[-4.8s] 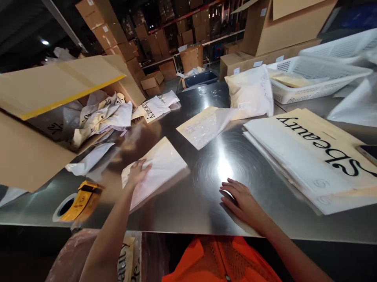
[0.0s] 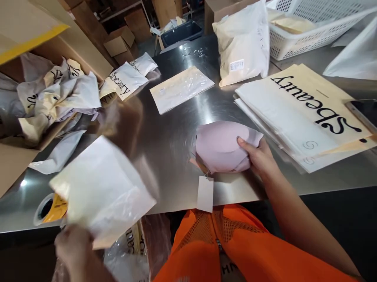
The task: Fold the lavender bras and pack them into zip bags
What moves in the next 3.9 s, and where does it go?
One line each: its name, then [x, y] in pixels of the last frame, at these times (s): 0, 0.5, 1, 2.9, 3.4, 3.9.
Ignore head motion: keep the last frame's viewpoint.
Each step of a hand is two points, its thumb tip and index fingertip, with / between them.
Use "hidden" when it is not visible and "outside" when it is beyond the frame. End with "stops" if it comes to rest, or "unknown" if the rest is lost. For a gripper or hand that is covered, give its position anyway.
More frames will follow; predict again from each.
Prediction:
lavender bra with hang tag: [225, 146] [226, 148] [170, 133] [194, 180] [218, 169] [190, 177]
right hand: [238, 140]/[249, 131] [217, 162]/[209, 161] [160, 76]/[176, 98] [316, 163]/[318, 172] [315, 146]/[315, 160] [204, 149]/[201, 148]

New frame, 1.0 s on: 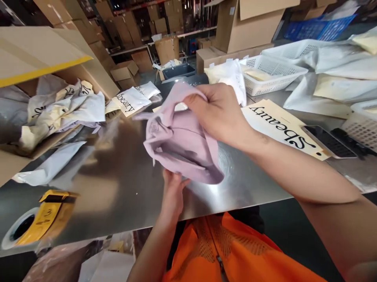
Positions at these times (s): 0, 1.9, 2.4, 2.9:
lavender bra with hang tag: [183, 137] [191, 191] [215, 174] [193, 178]
right hand: [185, 100]/[190, 113] [288, 169]/[291, 177] [282, 154]/[285, 165] [205, 153]/[201, 155]

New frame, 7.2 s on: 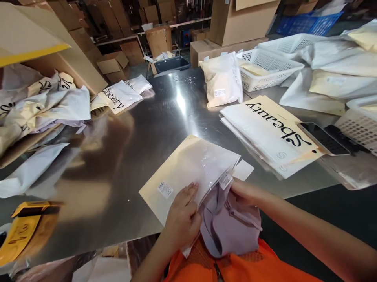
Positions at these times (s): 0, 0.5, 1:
lavender bra with hang tag: [230, 219] [217, 197] [205, 178]
flat cream and frosted zip bag: [190, 179] [198, 168] [204, 161]
left hand: [194, 209]/[198, 216] [194, 213]/[201, 217] [194, 189]/[193, 200]

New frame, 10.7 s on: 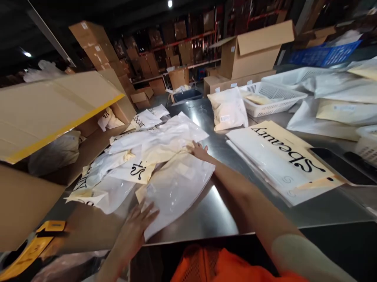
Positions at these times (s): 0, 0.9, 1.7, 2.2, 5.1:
cream zip bag with barcode label: [176, 186] [174, 199] [202, 192] [199, 191] [206, 195]
left hand: [137, 228]/[158, 211] [204, 212]/[204, 225] [210, 226]/[203, 224] [216, 204]/[211, 207] [221, 261]/[227, 252]
right hand: [190, 150]/[190, 145] [221, 201]/[230, 213] [229, 195]/[247, 195] [237, 191]/[250, 190] [204, 218]/[203, 198]

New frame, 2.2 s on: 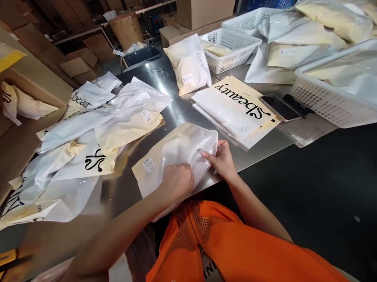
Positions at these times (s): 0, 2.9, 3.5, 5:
lavender bra: hidden [180, 164] [170, 172] [171, 172]
left hand: [187, 169]/[184, 173] [198, 210]/[202, 202] [169, 174]/[170, 166] [95, 194]/[93, 202]
right hand: [204, 151]/[216, 147] [180, 184]/[176, 167] [182, 169]/[176, 163] [232, 113]/[231, 121]

